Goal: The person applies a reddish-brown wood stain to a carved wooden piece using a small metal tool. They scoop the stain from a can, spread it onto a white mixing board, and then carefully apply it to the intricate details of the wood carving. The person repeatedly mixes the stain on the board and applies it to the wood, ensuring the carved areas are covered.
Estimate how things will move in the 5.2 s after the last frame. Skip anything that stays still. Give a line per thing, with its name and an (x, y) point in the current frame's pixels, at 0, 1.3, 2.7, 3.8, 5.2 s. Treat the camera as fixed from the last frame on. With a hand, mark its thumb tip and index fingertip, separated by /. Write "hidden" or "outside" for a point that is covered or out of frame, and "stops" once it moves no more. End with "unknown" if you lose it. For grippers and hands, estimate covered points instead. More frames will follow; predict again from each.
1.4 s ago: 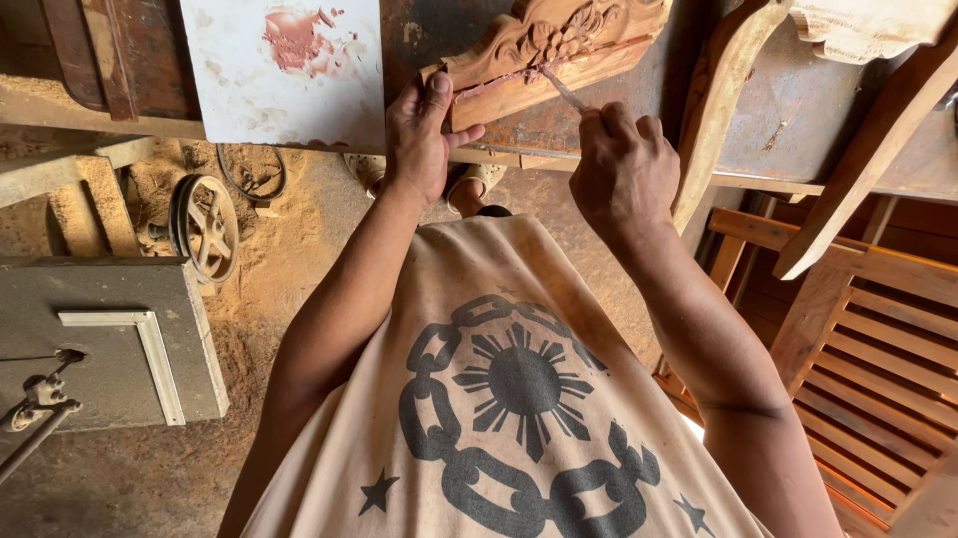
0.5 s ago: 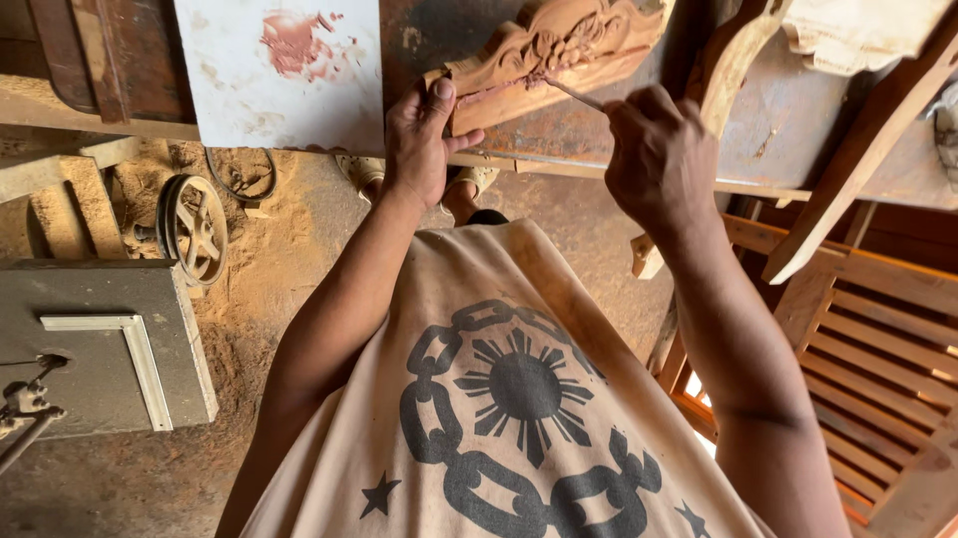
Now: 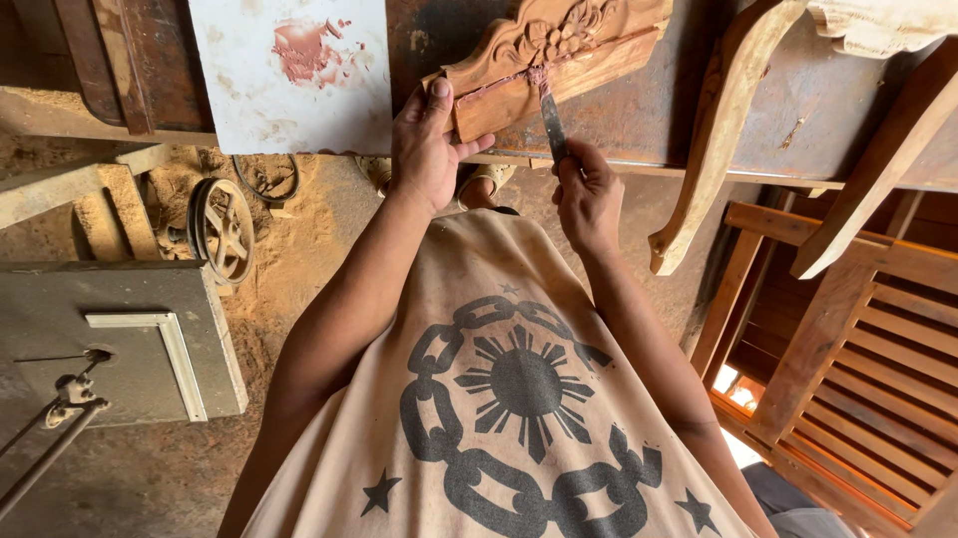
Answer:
carved wooden panel with floral motif: (548, 57) (562, 56) (550, 49) (567, 59) (567, 64)
thin metal putty knife: (552, 123) (564, 106) (540, 128) (642, 83) (653, 80)
left hand: (438, 83)/(459, 83) (456, 87)/(479, 89) (438, 83)/(457, 84) (452, 81)/(470, 86) (451, 87)/(470, 92)
right hand: (567, 158)/(558, 147) (597, 143)/(597, 129) (555, 156)/(551, 142) (680, 100)/(673, 97) (690, 103)/(678, 96)

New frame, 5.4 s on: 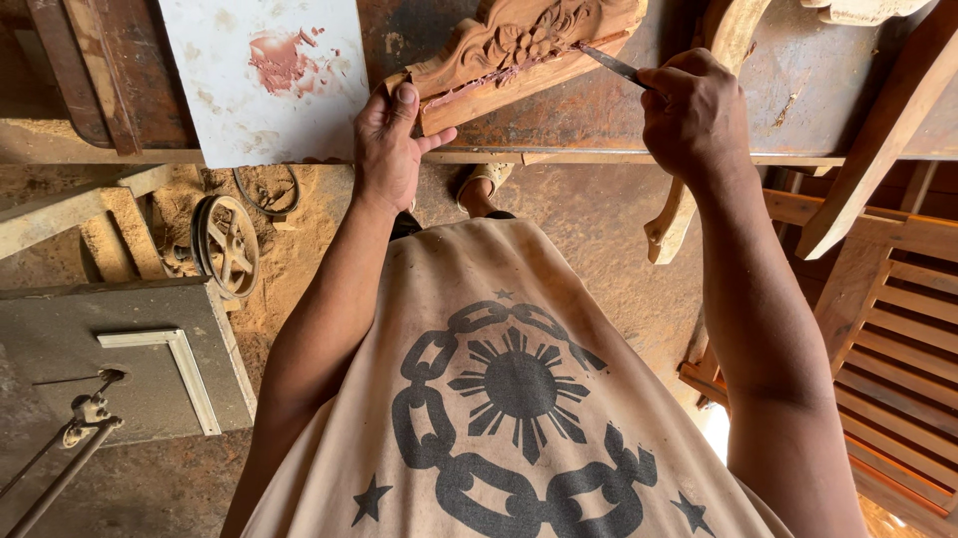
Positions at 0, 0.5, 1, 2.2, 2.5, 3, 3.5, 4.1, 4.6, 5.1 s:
thin metal putty knife: (617, 66) (619, 84) (618, 82) (591, 101) (607, 90) (586, 93) (569, 101) (579, 109) (592, 91) (594, 95)
left hand: (404, 88)/(428, 91) (409, 96)/(426, 93) (401, 88)/(420, 87) (405, 90)/(419, 85) (415, 93)/(433, 91) (423, 95)/(441, 100) (424, 93)/(442, 95) (409, 85)/(432, 85) (424, 95)/(442, 97) (429, 99)/(445, 94)
right hand: (653, 89)/(644, 80) (652, 110)/(642, 98) (636, 117)/(634, 98) (610, 144)/(598, 121) (631, 139)/(620, 109) (620, 135)/(600, 112) (610, 143)/(589, 127) (602, 155)/(594, 127) (622, 119)/(610, 112) (628, 127)/(611, 118)

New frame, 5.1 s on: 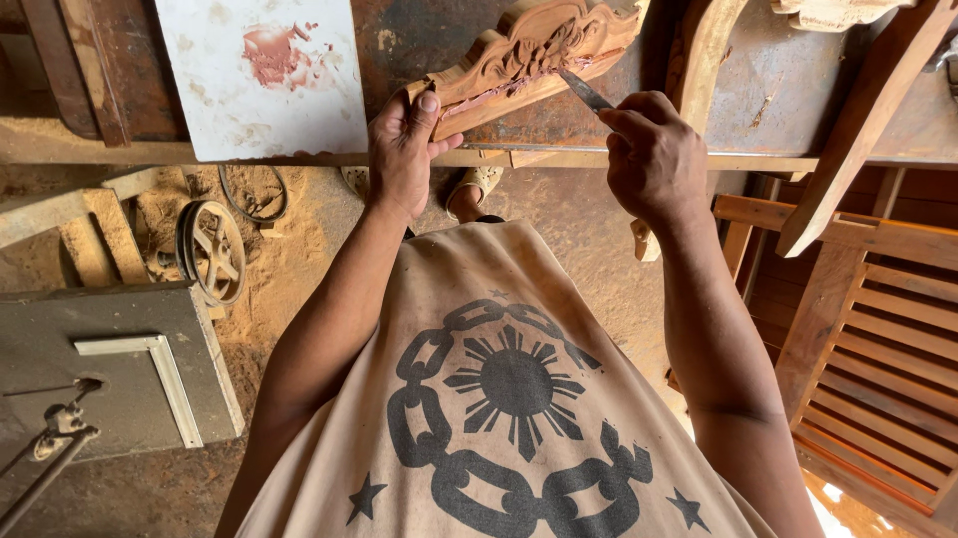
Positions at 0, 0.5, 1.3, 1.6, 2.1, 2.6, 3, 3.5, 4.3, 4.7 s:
thin metal putty knife: (588, 94) (588, 90) (580, 94) (583, 102) (615, 88) (635, 89) (650, 95) (626, 101) (635, 99) (626, 114)
left hand: (428, 98)/(443, 95) (429, 97)/(446, 97) (407, 82)/(422, 83) (408, 88)/(421, 82) (419, 91)/(436, 94) (431, 95)/(445, 92) (429, 93)/(444, 91) (422, 92)/(439, 93) (410, 90)/(425, 88) (408, 122)/(424, 115)
right hand: (622, 125)/(605, 117) (615, 126)/(603, 116) (593, 136)/(587, 116) (604, 138)/(598, 125) (646, 117)/(639, 115) (665, 111)/(653, 107) (668, 131)/(671, 97) (632, 155)/(627, 126) (650, 146)/(649, 120) (643, 161)/(644, 141)

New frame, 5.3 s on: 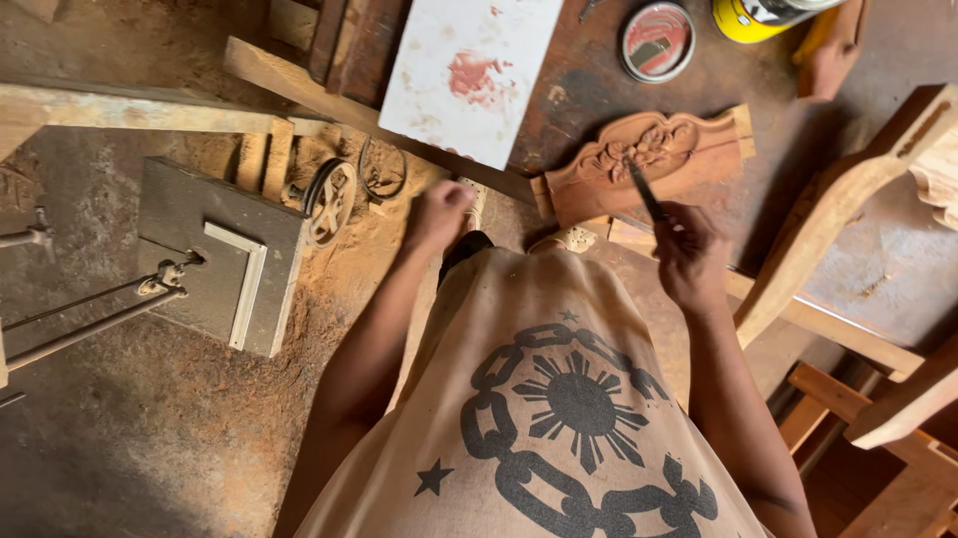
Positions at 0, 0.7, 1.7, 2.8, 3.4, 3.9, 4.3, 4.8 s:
carved wooden panel with floral motif: (644, 161) (644, 161) (644, 161) (644, 161) (644, 161) (584, 126) (580, 142) (579, 154)
thin metal putty knife: (647, 194) (487, 94) (442, 116) (477, 60) (653, 162) (711, 195) (675, 204) (594, 188)
left hand: (473, 191)/(470, 197) (352, 98)/(348, 56) (358, 110)/(374, 57) (351, 94)/(365, 42) (465, 156)/(464, 142) (497, 173)/(484, 155) (535, 164)/(522, 91) (551, 144)/(539, 117)
right hand: (662, 221)/(657, 206) (505, 119)/(496, 102) (461, 140)/(454, 116) (501, 95)/(482, 64) (656, 193)/(664, 173) (710, 239)/(721, 220) (646, 231)/(666, 216) (553, 204)/(561, 201)

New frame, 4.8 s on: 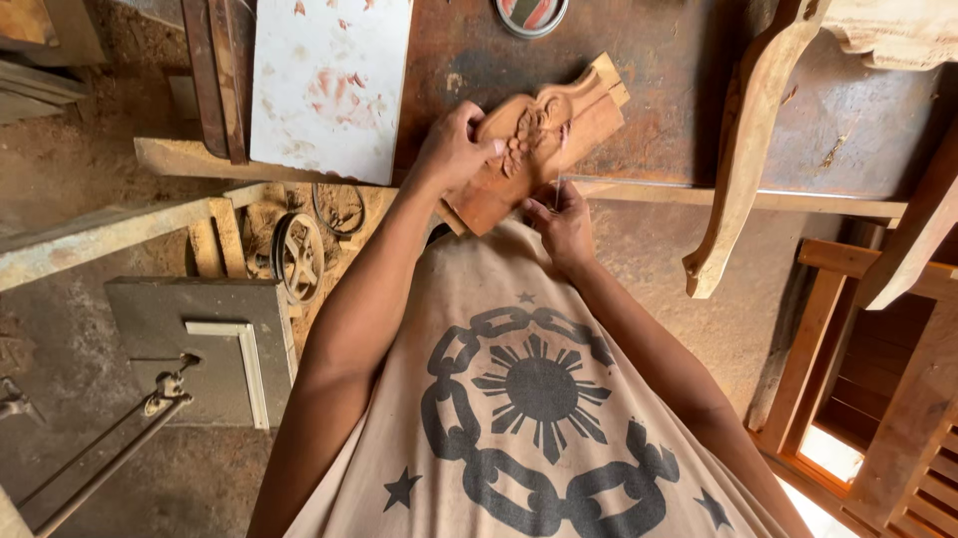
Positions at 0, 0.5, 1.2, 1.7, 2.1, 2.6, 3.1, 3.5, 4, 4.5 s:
carved wooden panel with floral motif: (530, 146) (539, 77) (563, 62) (562, 55) (573, 47) (585, 41) (575, 36) (576, 39) (562, 50) (550, 53)
thin metal putty knife: (560, 167) (624, 138) (630, 111) (624, 81) (628, 65) (630, 64) (599, 72) (591, 79) (580, 91) (590, 92)
left hand: (500, 144)/(479, 121) (513, 98)/(508, 63) (522, 74)/(507, 54) (514, 59)/(511, 10) (519, 54)/(507, 34) (519, 58)/(505, 38) (515, 56)/(502, 37) (515, 60)/(501, 36) stops
right hand: (526, 198)/(534, 192) (598, 168)/(598, 149) (642, 139)/(642, 118) (649, 106)/(642, 87) (661, 91)/(644, 78) (652, 101)/(640, 82) (614, 117)/(608, 95) (608, 127)/(599, 96) (605, 136)/(590, 110) (625, 119)/(603, 100)

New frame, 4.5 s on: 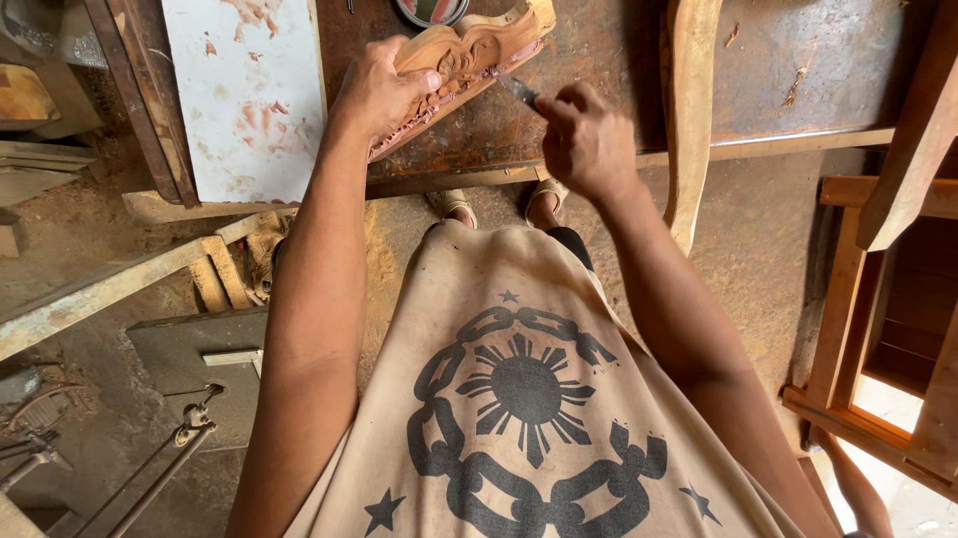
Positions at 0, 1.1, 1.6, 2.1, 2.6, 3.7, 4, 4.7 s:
thin metal putty knife: (522, 93) (521, 105) (516, 103) (519, 77) (530, 101) (490, 113) (511, 94) (520, 87)
left hand: (435, 77)/(419, 52) (441, 78)/(426, 50) (439, 76)/(426, 54) (437, 69)/(428, 44) (439, 76)/(426, 49) (437, 75)/(426, 44) (438, 74)/(424, 39) (435, 71)/(421, 28)
right hand: (564, 115)/(539, 98) (547, 144)/(538, 121) (538, 141)/(530, 117) (554, 99)/(541, 81) (567, 133)/(553, 107) (515, 152)/(501, 121) (548, 120)/(529, 110) (556, 123)/(532, 105)

